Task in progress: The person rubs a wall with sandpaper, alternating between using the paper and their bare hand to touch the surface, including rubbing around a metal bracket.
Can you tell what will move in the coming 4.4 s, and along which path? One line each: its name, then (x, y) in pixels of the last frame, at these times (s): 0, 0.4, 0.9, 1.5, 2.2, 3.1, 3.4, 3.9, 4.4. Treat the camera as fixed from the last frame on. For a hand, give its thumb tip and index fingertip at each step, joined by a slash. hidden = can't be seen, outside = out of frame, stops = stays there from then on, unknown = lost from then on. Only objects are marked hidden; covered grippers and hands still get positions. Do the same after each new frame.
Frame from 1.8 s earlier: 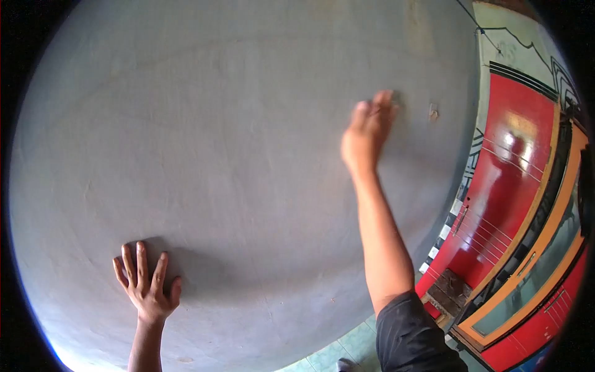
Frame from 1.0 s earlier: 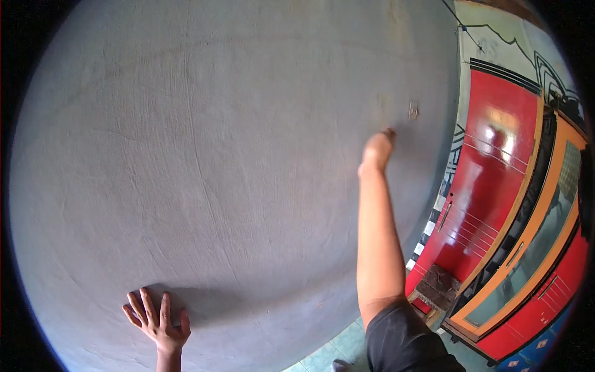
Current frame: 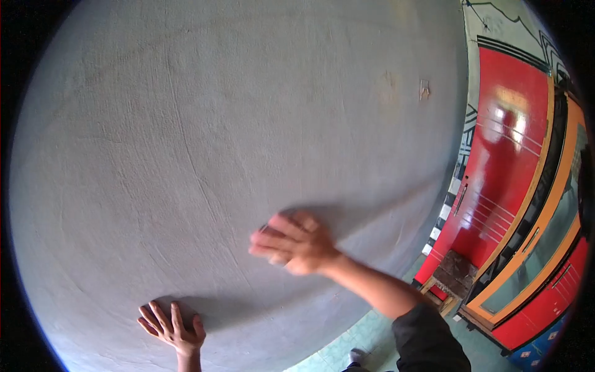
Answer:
reddish-brown sandpaper: (271, 234) (273, 232) (341, 192) (316, 252) (377, 232) (419, 173) (419, 150) (432, 166) (422, 151)
left hand: (193, 316)/(170, 300) (193, 316)/(170, 301) (198, 308)/(165, 299) (200, 307)/(168, 300) (212, 311)/(183, 303) (267, 276)/(228, 279) (311, 251)/(279, 251) (321, 247)/(295, 247) (329, 245)/(304, 247)
right hand: (285, 231)/(278, 204) (283, 234)/(275, 210) (316, 231)/(316, 213) (311, 262)/(326, 247) (369, 237)/(376, 231) (415, 173)/(417, 169) (410, 171)/(412, 160) (428, 167)/(430, 164) (417, 163)/(421, 153)

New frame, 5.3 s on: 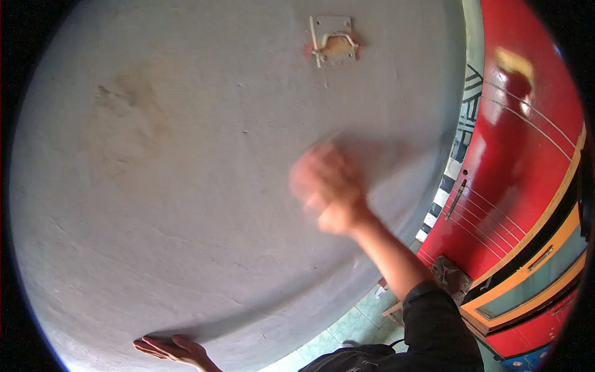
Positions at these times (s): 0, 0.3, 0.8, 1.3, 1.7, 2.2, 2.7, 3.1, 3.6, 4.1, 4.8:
reddish-brown sandpaper: (311, 160) (245, 206) (249, 187) (320, 97) (285, 80) (302, 118) (253, 181) (317, 135) (421, 55) (450, 89) (435, 55)
left hand: (174, 338)/(142, 336) (171, 338)/(139, 338) (170, 343)/(139, 340) (172, 343)/(144, 340) (172, 344)/(145, 339) (170, 343)/(144, 338) (168, 344)/(142, 340) (185, 329)/(151, 331) (241, 294)/(202, 287) (274, 280)/(235, 274) (278, 268)/(237, 269)
right hand: (321, 182)/(318, 152) (292, 186)/(286, 160) (276, 197)/(266, 165) (299, 156)/(291, 123) (267, 148)/(255, 110) (292, 174)/(287, 143) (299, 170)/(282, 143) (350, 133)/(343, 108) (414, 84)/(417, 64) (434, 100)/(440, 87) (425, 79)/(428, 62)

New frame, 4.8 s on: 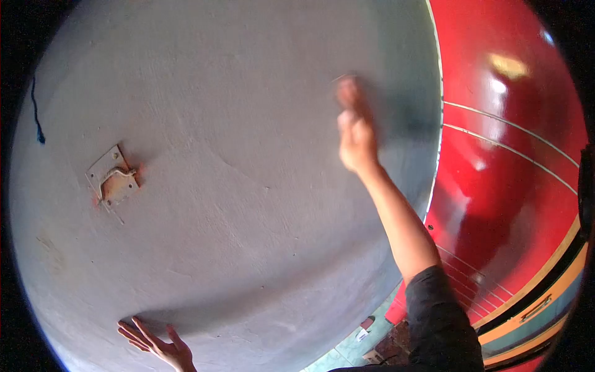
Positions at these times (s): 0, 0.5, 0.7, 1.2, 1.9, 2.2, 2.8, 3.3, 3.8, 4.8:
reddish-brown sandpaper: (345, 86) (326, 47) (203, 128) (303, 33) (166, 98) (254, 1) (144, 97) (287, 13) (305, 16) hidden
right hand: (334, 124)/(331, 100) (314, 82)/(317, 57) (248, 137)/(217, 125) (296, 73)/(288, 45) (213, 111)/(187, 86) (245, 45)/(247, 11) (188, 101)/(153, 94) (292, 50)/(281, 31) (296, 49)/(289, 23) unknown

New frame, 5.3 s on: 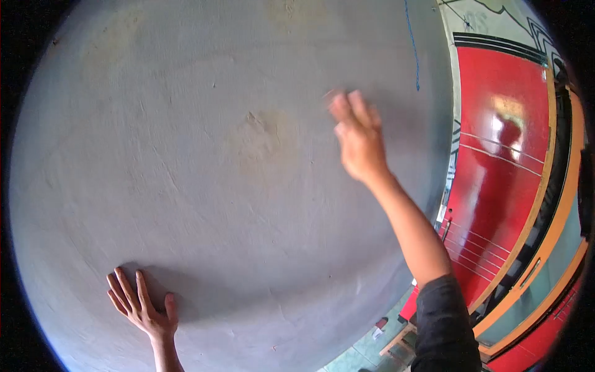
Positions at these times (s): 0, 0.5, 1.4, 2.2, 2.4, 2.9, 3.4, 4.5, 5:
reddish-brown sandpaper: (335, 100) (358, 101) (363, 92) (378, 95) (376, 95) (379, 89) (383, 98) (383, 76) (375, 85)
right hand: (341, 129)/(335, 106) (368, 106)/(365, 106) (366, 112)/(365, 98) (378, 108)/(371, 99) (378, 110)/(371, 99) (380, 106)/(377, 93) (395, 112)/(391, 99) (387, 98)/(382, 88) (388, 94)/(378, 88)

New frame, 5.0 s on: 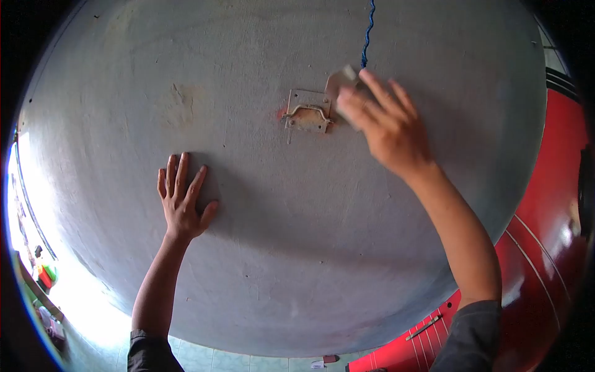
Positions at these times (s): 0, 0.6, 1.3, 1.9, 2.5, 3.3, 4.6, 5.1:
reddish-brown sandpaper: (342, 86) (336, 92) (281, 95) (276, 141) (318, 143) (305, 113) (264, 54) (182, 152)
left hand: (212, 197)/(204, 166) (214, 200)/(202, 168) (202, 211)/(200, 179) (196, 211)/(195, 184) (199, 205)/(195, 180) (202, 205)/(198, 180) (159, 175)/(153, 152) (160, 178)/(154, 155)
right hand: (369, 103)/(349, 92) (359, 107)/(342, 94) (291, 119)/(283, 111) (283, 163)/(277, 152) (312, 166)/(308, 144) (303, 138)/(293, 115) (256, 80)/(248, 64) (197, 162)/(189, 151)

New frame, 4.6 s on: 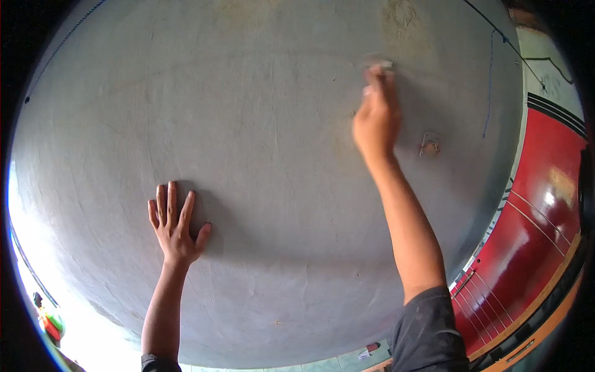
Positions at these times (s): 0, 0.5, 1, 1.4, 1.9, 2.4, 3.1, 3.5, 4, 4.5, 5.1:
reddish-brown sandpaper: (378, 69) (263, 184) (305, 292) (307, 296) (229, 289) (178, 278) (112, 264) (100, 257) (91, 253) (81, 246) (77, 247)
left hand: (206, 220)/(191, 191) (206, 222)/(190, 194) (235, 315)/(216, 296) (234, 351)/(214, 334) unknown
right hand: (361, 94)/(356, 75) (292, 193)/(279, 182) (319, 296)/(312, 292) (313, 301)/(312, 301) (224, 291)/(227, 301) (173, 276)/(176, 282) (108, 265)/(110, 270) (97, 259)/(99, 264) (88, 253)/(90, 259) (80, 248)/(81, 254) (76, 250)/(76, 254)

